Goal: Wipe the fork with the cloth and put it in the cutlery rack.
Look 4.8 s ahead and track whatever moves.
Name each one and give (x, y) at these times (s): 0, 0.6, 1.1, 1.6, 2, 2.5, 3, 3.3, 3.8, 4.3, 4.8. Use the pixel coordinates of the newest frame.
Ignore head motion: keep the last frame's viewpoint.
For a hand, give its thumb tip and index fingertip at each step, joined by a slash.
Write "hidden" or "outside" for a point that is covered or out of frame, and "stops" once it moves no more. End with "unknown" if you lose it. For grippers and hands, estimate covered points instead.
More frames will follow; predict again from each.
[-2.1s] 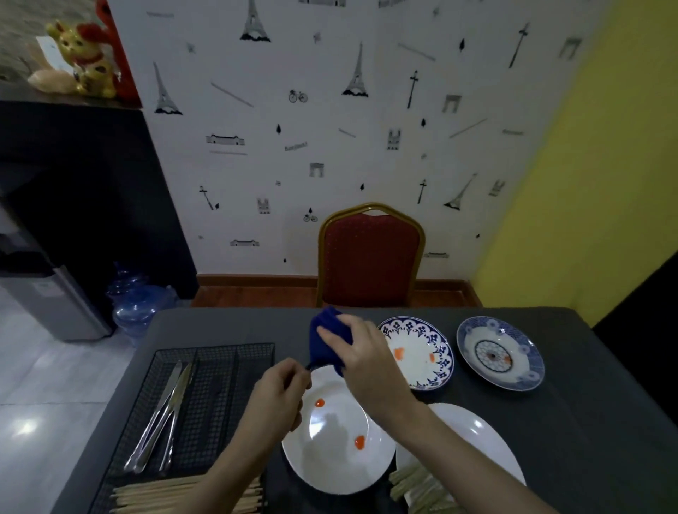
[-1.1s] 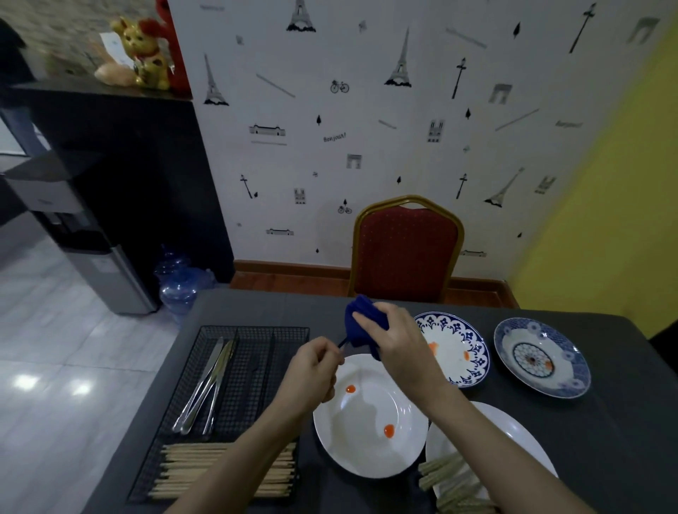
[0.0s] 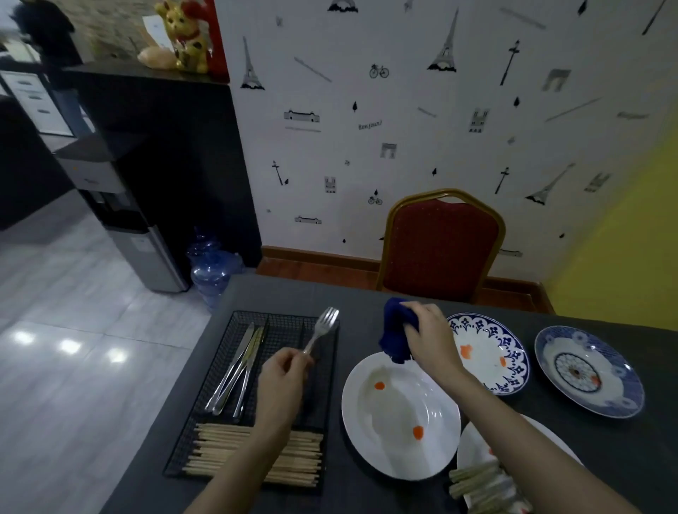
dark blue cloth: (397, 329) (393, 365) (408, 343) (470, 410) (558, 445) (550, 452) (540, 441) (543, 450) (540, 432) (568, 456) (577, 473)
metal fork: (315, 337) (281, 368) stops
left hand: (305, 359)/(314, 369) (279, 379)/(284, 386) (355, 370)/(360, 360) (469, 389)/(478, 397) (564, 435)/(564, 447) (579, 445)/(551, 443) (533, 416)/(542, 428) (526, 414)/(538, 434) (523, 386)/(548, 418) (537, 413)/(547, 437) (488, 461)/(481, 447)
right hand: (406, 320)/(400, 304) (414, 360)/(401, 342) (427, 348)/(422, 319) (461, 439)/(467, 376) (541, 475)/(569, 420) (533, 461)/(564, 416) (556, 432)/(551, 404) (556, 412)/(552, 398) (529, 455)/(559, 399) (572, 459)/(581, 428) (580, 469)/(587, 444)

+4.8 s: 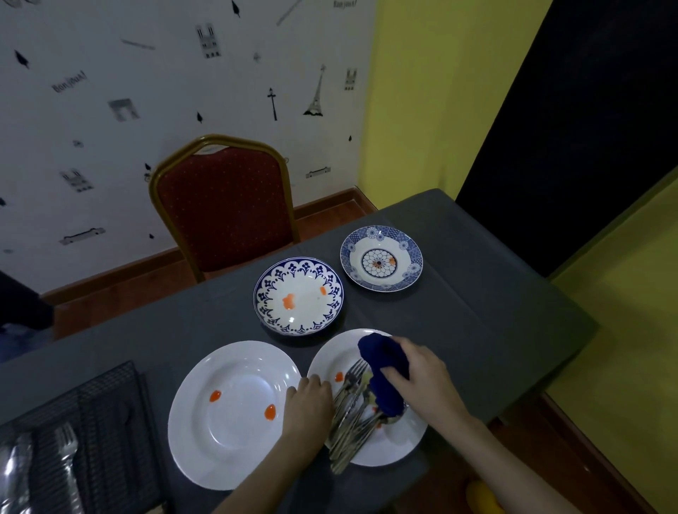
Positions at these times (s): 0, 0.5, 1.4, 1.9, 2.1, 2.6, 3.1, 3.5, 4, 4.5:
dark blue cloth: (383, 368) (321, 348) (250, 353) (277, 342) (311, 324) (247, 348) (235, 340) (233, 358) (220, 353) (235, 371)
metal fork: (345, 387) (295, 370) (229, 382) (235, 389) (227, 385) (224, 386) (209, 377) (201, 392) (73, 441) (54, 478)
left hand: (333, 396)/(326, 385) (287, 374)/(303, 382) (223, 383)/(243, 388) (224, 390)/(246, 400) (208, 395)/(228, 406) (220, 386)/(240, 392) (205, 380)/(222, 384) (201, 380)/(216, 384) (83, 457)/(100, 465) (73, 483)/(75, 507)
right hand: (384, 363)/(384, 338) (337, 364)/(317, 326) (276, 362)/(256, 340) (308, 357)/(289, 333) (322, 323)/(312, 301) (270, 365)/(249, 334) (257, 345)/(237, 320) (254, 373)/(226, 341) (231, 344)/(212, 325) (242, 365)/(225, 346)

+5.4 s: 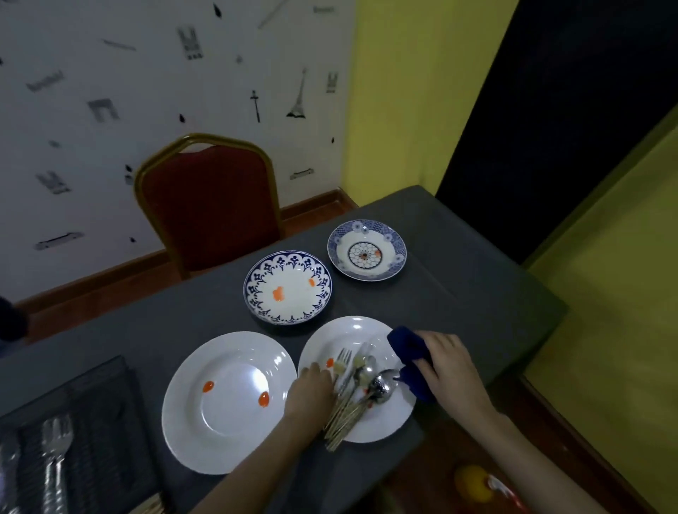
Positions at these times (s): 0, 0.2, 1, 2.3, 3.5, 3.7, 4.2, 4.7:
dark blue cloth: (410, 358) (405, 358) (165, 362) (127, 378) (107, 371) (106, 352) (170, 354) (183, 372)
metal fork: (337, 371) (327, 368) (145, 393) (109, 410) (89, 398) (97, 382) (114, 410) (32, 471)
left hand: (330, 382)/(327, 375) (323, 372)/(320, 377) (135, 410)/(157, 413) (101, 418)/(116, 422) (101, 393)/(117, 400) (89, 395)/(105, 401) (103, 431)/(112, 443) (34, 490)/(47, 498)
right hand: (418, 358)/(412, 336) (413, 357)/(407, 335) (186, 369)/(163, 344) (145, 390)/(122, 363) (131, 376)/(109, 354) (129, 354)/(110, 332) (184, 349)/(166, 335) (193, 361)/(173, 349)

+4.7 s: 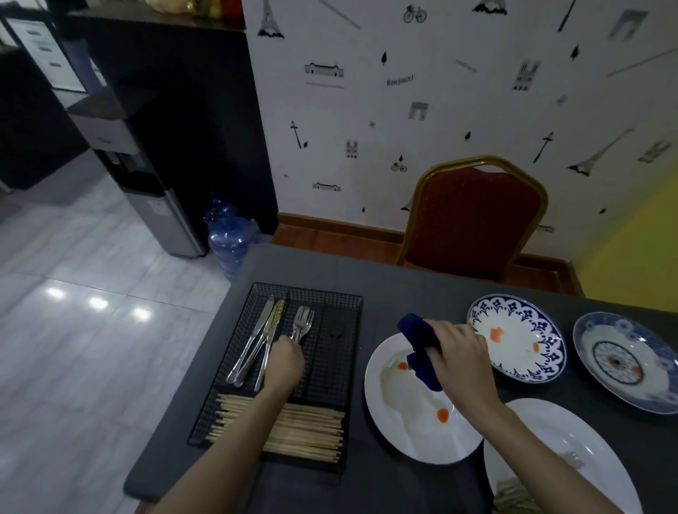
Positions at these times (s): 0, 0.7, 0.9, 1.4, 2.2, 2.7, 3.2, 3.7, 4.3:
dark blue cloth: (421, 348) (537, 413) (632, 487) outside (431, 340) (405, 318) (424, 321) (422, 335) (499, 329)
metal fork: hidden hidden hidden (545, 443) (437, 331) (389, 338) (403, 331) (408, 339) (437, 322)
left hand: (292, 346)/(295, 356) (459, 388)/(464, 392) (523, 464)/(511, 468) (526, 442)/(517, 447) (418, 356)/(432, 363) (382, 336)/(392, 351) (390, 325)/(401, 343) (402, 329)/(408, 351) (416, 335)/(418, 353)
right hand: (432, 345)/(424, 325) (552, 423)/(549, 390) (647, 500)/(649, 466) outside (448, 358)/(439, 322) (425, 336)/(413, 307) (441, 332)/(430, 304) (441, 340)/(429, 313) (511, 330)/(504, 306)

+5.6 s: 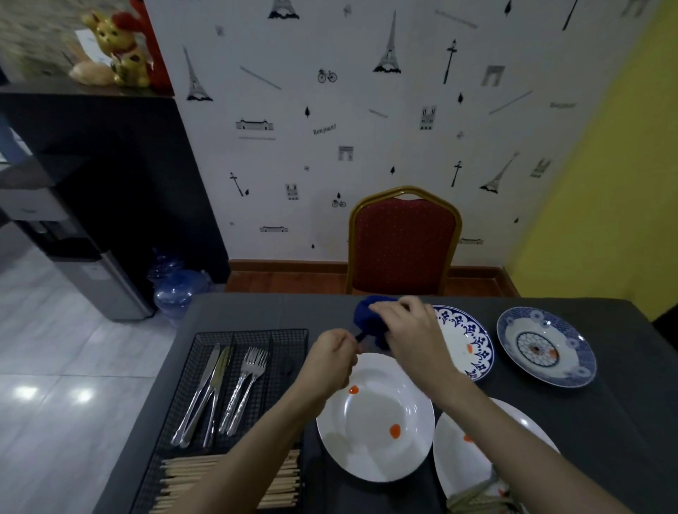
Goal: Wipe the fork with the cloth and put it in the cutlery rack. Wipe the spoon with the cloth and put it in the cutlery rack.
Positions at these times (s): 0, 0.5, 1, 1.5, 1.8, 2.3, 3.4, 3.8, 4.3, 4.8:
dark blue cloth: (372, 319) (403, 302) (359, 319) (359, 326) (363, 341) (343, 377) (603, 501) (605, 497) (546, 447) (393, 370)
metal fork: (360, 337) (333, 329) (337, 333) (330, 347) (238, 381) (237, 385) hidden hidden hidden hidden
metal spoon: hidden hidden hidden hidden hidden hidden (500, 483) (501, 481) (467, 417) (381, 382)
left hand: (350, 341)/(359, 355) (312, 335)/(327, 352) (328, 337)/(332, 350) (318, 352)/(325, 367) (232, 397)/(239, 404) (246, 405)/(243, 408) (486, 481)/(474, 487) (495, 485)/(482, 487) (457, 418)/(459, 429) (366, 390)/(383, 400)
right hand: (386, 336)/(373, 308) (415, 305)/(408, 278) (375, 332)/(362, 304) (377, 336)/(362, 312) (371, 340)/(362, 319) (351, 373)/(340, 356) (618, 508)/(616, 475) (620, 504)/(617, 467) (559, 450)/(554, 417) (405, 375)/(399, 355)

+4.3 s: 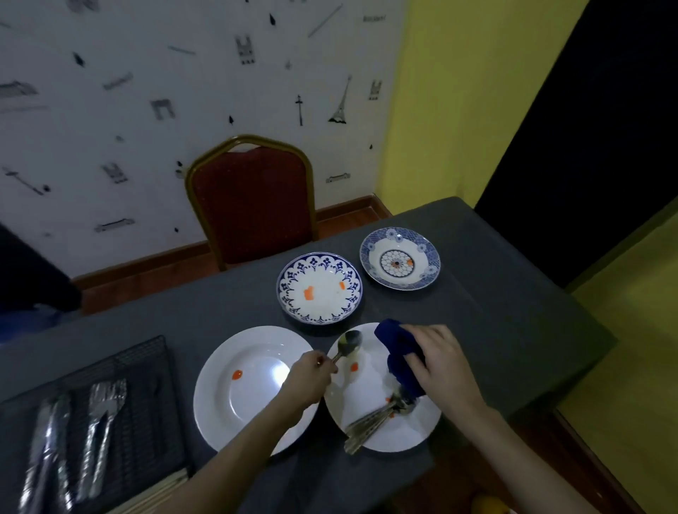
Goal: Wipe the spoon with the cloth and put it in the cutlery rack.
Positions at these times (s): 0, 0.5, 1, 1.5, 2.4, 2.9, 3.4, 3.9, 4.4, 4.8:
dark blue cloth: (399, 354) (247, 350) (210, 379) (221, 366) (212, 348) (213, 344) (190, 359) (215, 369) (260, 377) (392, 363)
metal spoon: (338, 356) (232, 369) (195, 396) (206, 387) (204, 368) (200, 372) (178, 387) (78, 431) (87, 429) (87, 429)
left hand: (330, 360)/(336, 368) (219, 385)/(239, 387) (191, 402)/(209, 404) (205, 388)/(224, 390) (193, 382)/(203, 394) (186, 381)/(199, 390) (165, 401)/(174, 411) (71, 457)/(83, 460) (155, 403)/(160, 399) (343, 371)/(341, 374)
right hand: (409, 351)/(400, 325) (260, 349)/(249, 331) (221, 376)/(211, 357) (238, 360)/(217, 348) (229, 344)/(212, 323) (226, 342)/(209, 321) (207, 357)/(192, 340) (228, 363)/(214, 350) (275, 370)/(257, 352) (406, 366)/(397, 343)

